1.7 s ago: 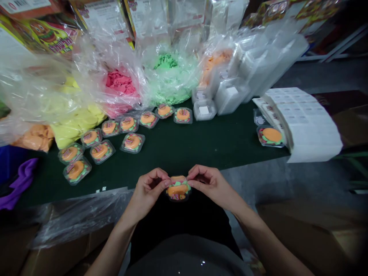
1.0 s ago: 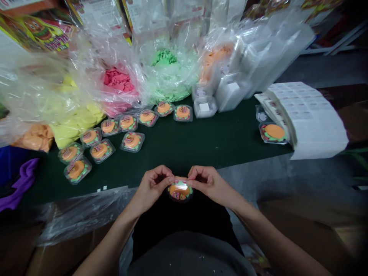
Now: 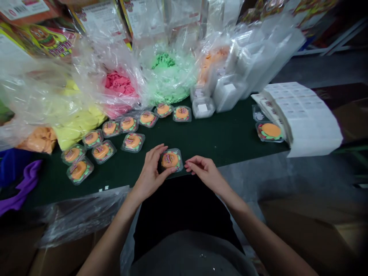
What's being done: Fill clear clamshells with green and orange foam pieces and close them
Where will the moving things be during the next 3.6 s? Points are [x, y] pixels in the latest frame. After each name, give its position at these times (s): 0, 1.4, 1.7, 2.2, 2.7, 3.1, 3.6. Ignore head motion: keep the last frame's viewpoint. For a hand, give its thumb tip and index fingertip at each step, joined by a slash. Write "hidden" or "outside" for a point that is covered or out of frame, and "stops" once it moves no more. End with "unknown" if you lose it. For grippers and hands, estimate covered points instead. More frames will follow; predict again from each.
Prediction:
clear clamshell with toy burger: [171, 161] [181, 180] [179, 175] [186, 160] [217, 123] [211, 125] [211, 126]
left hand: [172, 165]/[167, 148] [174, 174]/[173, 177] [174, 166]/[171, 170] [183, 148]/[179, 148] [182, 141]/[179, 142] [189, 143]/[185, 143] [226, 138]/[227, 137]
right hand: [186, 163]/[185, 165] [178, 189]/[172, 159] [182, 168]/[181, 166] [189, 148]/[193, 150] [226, 117]/[230, 121] [220, 128]/[221, 129] [261, 133]/[285, 122]

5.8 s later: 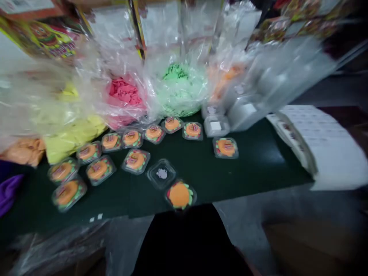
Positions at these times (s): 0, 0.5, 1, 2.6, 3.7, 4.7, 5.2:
clear clamshell with toy burger: [180, 195] [180, 195] [179, 194] [182, 205] [181, 202] [176, 201] [171, 205]

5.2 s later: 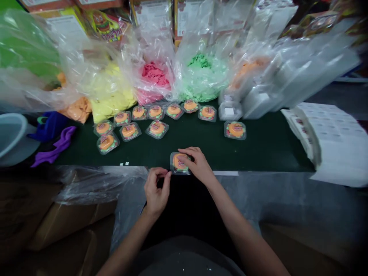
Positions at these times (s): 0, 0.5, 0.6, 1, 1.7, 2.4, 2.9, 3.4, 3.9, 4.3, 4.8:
clear clamshell with toy burger: [181, 163] [183, 169] [184, 169] [183, 168] [188, 199] [191, 210] [189, 215] [188, 217] [191, 200] [193, 195] [194, 189]
left hand: [171, 175]/[170, 172] [176, 169]/[178, 176] [177, 170]/[178, 176] [176, 169]/[176, 175] [179, 188]/[176, 197] [185, 196]/[179, 204] [187, 199]/[182, 203] [188, 202]/[184, 205] [186, 191]/[181, 196] [185, 187]/[179, 197] [182, 183]/[180, 194]
right hand: [178, 156]/[176, 151] [183, 165]/[182, 157] [185, 165]/[185, 158] [187, 163]/[185, 154] [194, 189]/[194, 186] [198, 198]/[202, 201] [196, 205]/[199, 207] [191, 207]/[195, 208] [190, 201]/[190, 190] [194, 194]/[194, 188] [197, 188]/[198, 185]

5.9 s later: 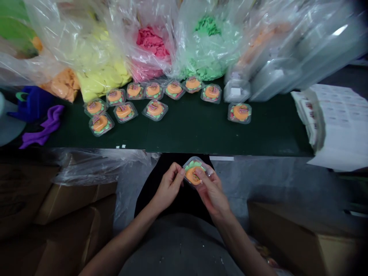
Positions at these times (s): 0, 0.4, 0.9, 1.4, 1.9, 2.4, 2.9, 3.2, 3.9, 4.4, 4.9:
clear clamshell with toy burger: [195, 172] [196, 172] [190, 165] [190, 163] [193, 160] [186, 185] [190, 171] [189, 185] [185, 186] [187, 190] [188, 183]
left hand: [184, 169]/[182, 178] [184, 170]/[182, 181] [178, 160]/[177, 171] [183, 161]/[179, 171] [184, 159]/[179, 169] [185, 170]/[182, 173] [180, 166]/[176, 171] [186, 173]/[178, 180] [182, 171]/[174, 180] [184, 174]/[175, 183] [188, 168]/[177, 174]
right hand: [196, 169]/[198, 165] [198, 169]/[199, 163] [194, 163]/[192, 154] [197, 158]/[196, 155] [202, 158]/[198, 152] [187, 185]/[185, 162] [190, 176]/[189, 162] [187, 190]/[186, 175] [197, 178]/[198, 179] [195, 180]/[200, 183] [197, 174]/[200, 176]

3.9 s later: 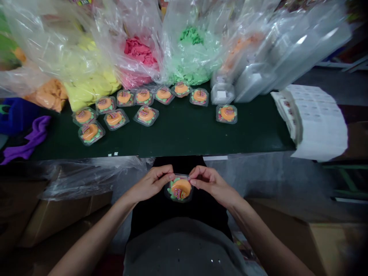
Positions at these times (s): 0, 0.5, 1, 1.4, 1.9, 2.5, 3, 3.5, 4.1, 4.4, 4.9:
clear clamshell with toy burger: [179, 189] [181, 193] [182, 185] [182, 191] [182, 188] [187, 185] [184, 193] [186, 188] [188, 183] [191, 170] [190, 170]
left hand: [176, 174]/[168, 184] [178, 177]/[170, 187] [182, 170]/[172, 177] [183, 177]/[177, 180] [181, 175]/[177, 177] [183, 175]/[180, 178] [185, 177]/[181, 181] [193, 175]/[189, 177] [182, 173]/[175, 182] [183, 173]/[180, 181] [181, 172]/[178, 184]
right hand: [190, 180]/[192, 181] [189, 182]/[194, 185] [191, 176]/[194, 178] [189, 181]/[193, 183] [191, 184]/[192, 180] [180, 195]/[180, 177] [188, 184]/[192, 186] [182, 193]/[179, 184] [186, 184]/[184, 180] [191, 167]/[187, 167] [190, 167]/[186, 165]

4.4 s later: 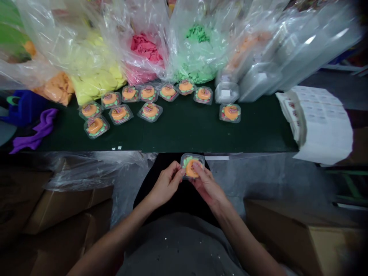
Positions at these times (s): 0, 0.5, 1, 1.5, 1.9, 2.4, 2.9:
clear clamshell with toy burger: [193, 166] [192, 166] [192, 163] [191, 157] [194, 152] [195, 151] [122, 141]
left hand: [185, 168]/[181, 176] [182, 168]/[179, 179] [182, 167]/[182, 177] [181, 160]/[181, 170] [179, 159]/[179, 166] [178, 156]/[175, 156] [74, 158]/[76, 159]
right hand: [193, 163]/[189, 163] [192, 162]/[188, 161] [195, 159]/[190, 160] [193, 154]/[188, 154] [193, 151]/[193, 147] [189, 155]/[196, 143] [116, 143]/[124, 137]

